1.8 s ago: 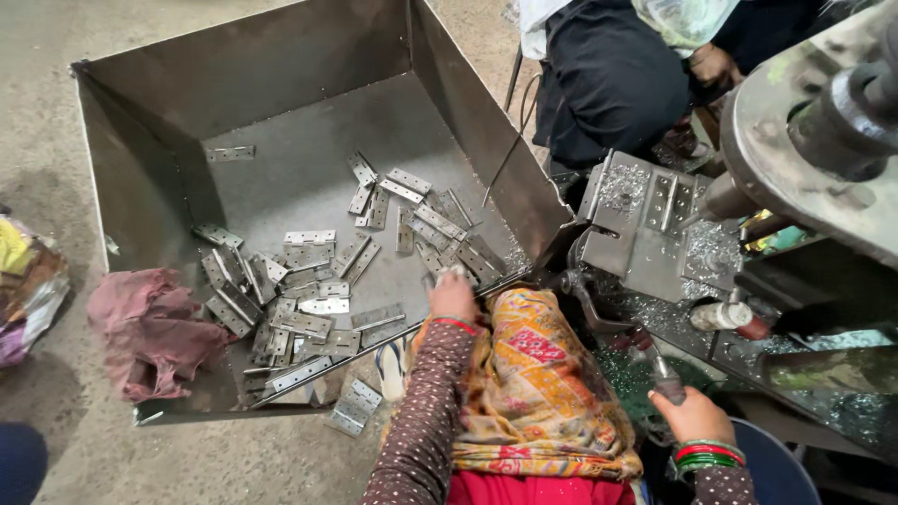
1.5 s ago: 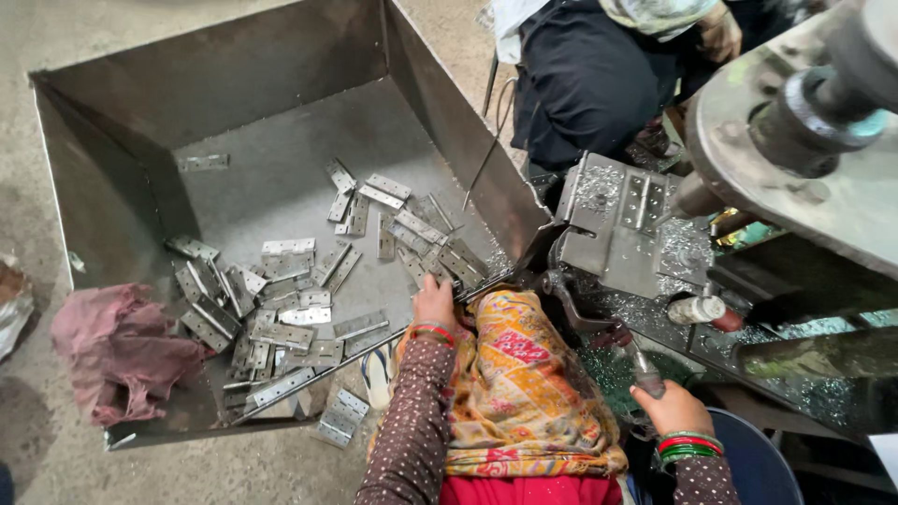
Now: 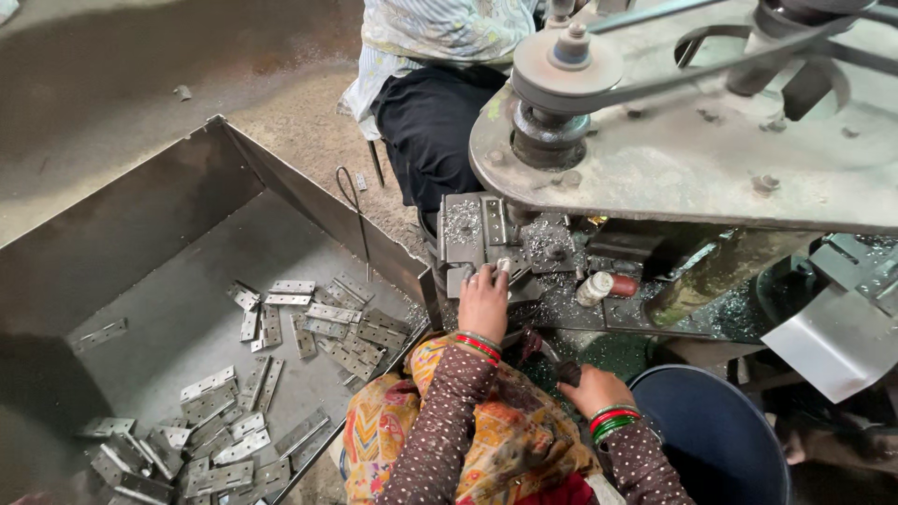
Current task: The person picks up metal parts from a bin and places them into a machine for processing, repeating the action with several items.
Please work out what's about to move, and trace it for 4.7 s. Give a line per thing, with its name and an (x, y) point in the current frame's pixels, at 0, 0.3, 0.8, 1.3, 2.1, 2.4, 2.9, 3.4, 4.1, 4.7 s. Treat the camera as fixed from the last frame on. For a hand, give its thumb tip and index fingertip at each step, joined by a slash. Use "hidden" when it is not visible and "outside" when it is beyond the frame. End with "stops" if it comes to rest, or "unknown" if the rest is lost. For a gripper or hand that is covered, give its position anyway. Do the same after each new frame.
machine lever with dark handle: (565, 372) (569, 372) (570, 370) (571, 370) (570, 382) (567, 384) (568, 390) (569, 387) (572, 370) (574, 367)
steel hinge: (500, 220) (500, 220) (500, 220) (500, 220) (500, 220) (498, 196) hidden hidden hidden hidden
steel hinge: (514, 278) (492, 272) (496, 274) (509, 264) (503, 253) (504, 236) (502, 228) (501, 216) (521, 301) (484, 268)
left hand: (496, 291)/(500, 266) (484, 290)/(482, 265) (493, 297)/(478, 270) (520, 295)/(509, 280) (516, 277)/(509, 273) (514, 267)/(509, 262) (510, 261)/(507, 259) (511, 255)/(508, 252) (528, 324)/(526, 308) (501, 293)/(477, 278)

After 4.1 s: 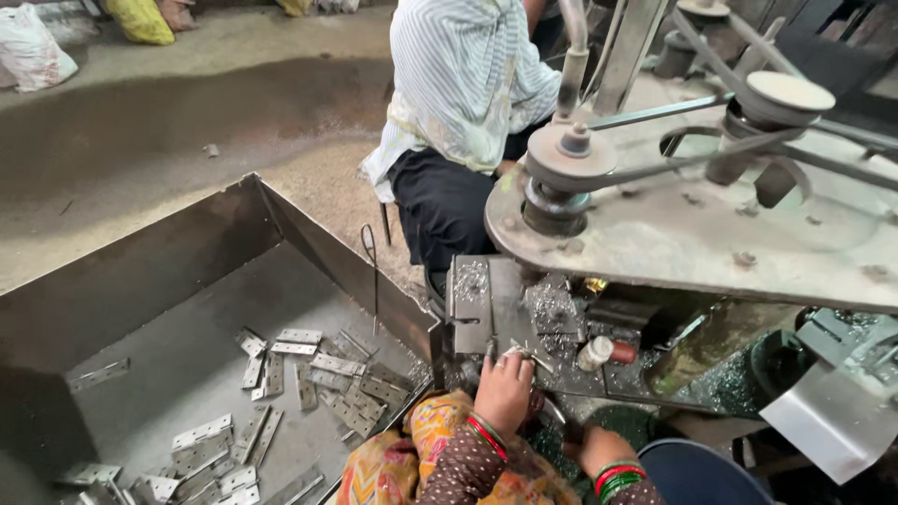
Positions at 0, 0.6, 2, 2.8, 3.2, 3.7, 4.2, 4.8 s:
machine lever with dark handle: (571, 432) (572, 429) (571, 442) (579, 446) (583, 442) (595, 435) (585, 434) (575, 430)
steel hinge: (522, 356) (487, 323) (511, 297) (504, 285) stops
left hand: (529, 380)/(527, 364) (503, 348)/(481, 332) (514, 336)/(511, 326) (520, 329)/(519, 329) (429, 357)/(415, 343) (359, 393)/(346, 363) (329, 384)/(320, 375) (292, 406)/(277, 390)
right hand: (566, 448)/(584, 440) (567, 443)/(583, 438) (562, 454)/(578, 452) (568, 457)/(591, 454) (571, 457)/(591, 453) (584, 451)/(603, 447) (578, 449)/(595, 445) (569, 445)/(589, 441)

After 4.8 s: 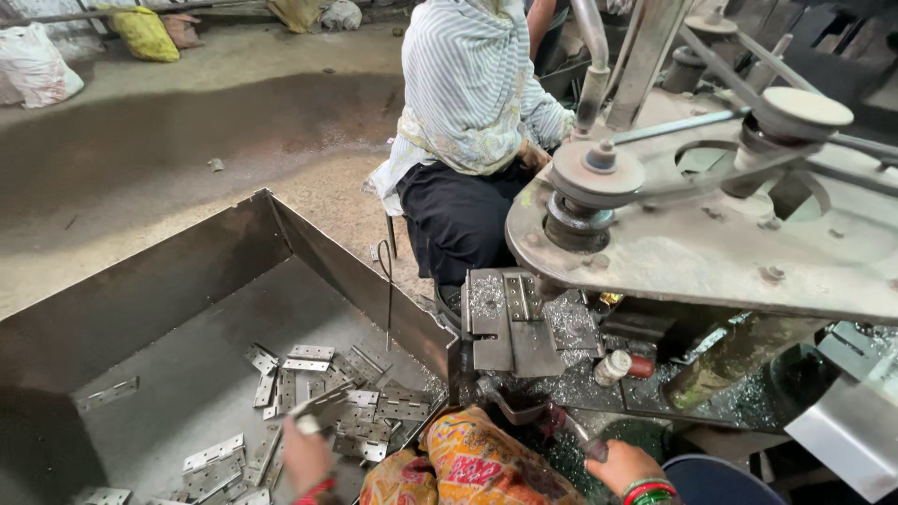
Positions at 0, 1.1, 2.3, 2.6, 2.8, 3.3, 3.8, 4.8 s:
steel hinge: (522, 296) (522, 296) (514, 278) hidden hidden hidden hidden hidden
steel hinge: (317, 404) (530, 334) (522, 307) (523, 306) (521, 297) (534, 337) (547, 348) (529, 332)
left hand: (307, 426)/(291, 409) (529, 371)/(522, 360) (521, 337)/(519, 334) (525, 346)/(524, 343) (522, 331)/(522, 330) (534, 379)/(531, 365) (551, 370)/(544, 354) (537, 353)/(525, 350)
right hand: (588, 464)/(608, 459) (578, 456)/(601, 455) (582, 470)/(595, 472) (577, 476)/(597, 475) (582, 465)/(596, 470) (581, 465)/(597, 464) stops

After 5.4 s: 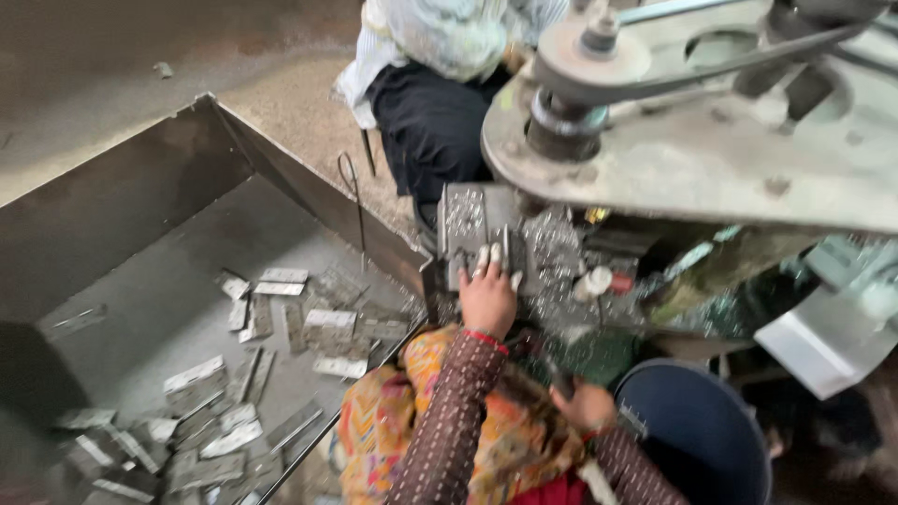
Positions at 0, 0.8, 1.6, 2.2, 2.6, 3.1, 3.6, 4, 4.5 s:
machine lever with dark handle: (561, 383) (563, 365) (569, 384) (571, 389) (524, 378) (536, 366) (546, 367) (551, 381) (549, 390)
steel hinge: (504, 250) (495, 228) (483, 226) stops
steel hinge: hidden hidden hidden (318, 351) (385, 315) (479, 264) (484, 265) (487, 255) (492, 249)
left hand: (512, 284)/(504, 282) (499, 265)/(498, 260) (505, 285)/(503, 285) (337, 380)/(323, 372) (426, 309)/(413, 283) (482, 303)/(476, 278) (489, 299)/(483, 287) (495, 287)/(488, 278) (497, 288)/(491, 280)
right hand: (550, 392)/(575, 389) (559, 379)/(577, 376) (553, 390)/(578, 394) (556, 400)/(574, 395) (521, 393)/(539, 391) (531, 383)/(550, 382) (541, 382)/(563, 381) (542, 388)/(565, 389) (543, 392)/(565, 386)

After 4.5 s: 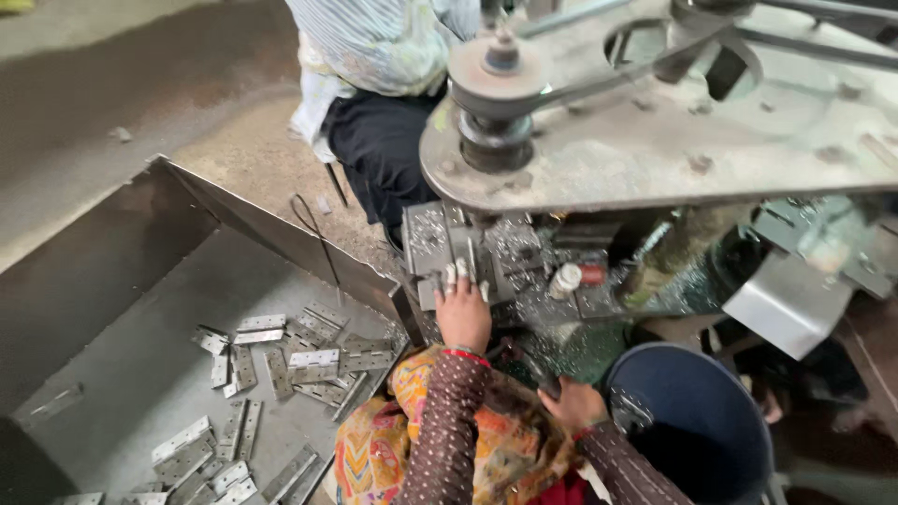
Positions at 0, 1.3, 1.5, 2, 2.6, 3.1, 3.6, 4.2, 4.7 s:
machine lever with dark handle: (550, 386) (548, 358) (548, 380) (551, 363) (548, 362) (550, 362) (551, 369) stops
steel hinge: (470, 257) (462, 230) (462, 223) (486, 292) (483, 274) (466, 262) stops
left hand: (481, 294)/(474, 287) (474, 271)/(472, 267) (474, 262)/(471, 258) (493, 328)/(488, 300) (486, 301)/(486, 280) (477, 289)/(463, 276) (487, 287)/(476, 276) stops

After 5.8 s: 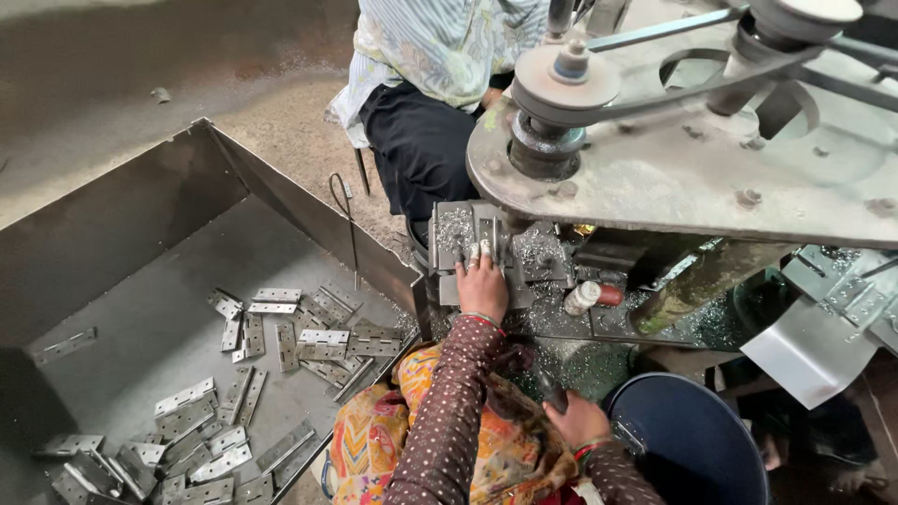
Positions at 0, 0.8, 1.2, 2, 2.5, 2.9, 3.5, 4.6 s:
steel hinge: (492, 236) (487, 237) (487, 237) (487, 237) (487, 237) (487, 237) (485, 219) hidden
steel hinge: hidden (302, 359) (333, 346) (388, 314) (498, 294) (491, 269) (490, 259) (486, 237)
left hand: (496, 273)/(492, 263) (446, 314)/(438, 300) (357, 344)/(357, 332) (375, 351)/(378, 334) (502, 335)/(495, 311) (498, 302)/(498, 295) (498, 290)/(493, 284) (489, 278)/(488, 273)

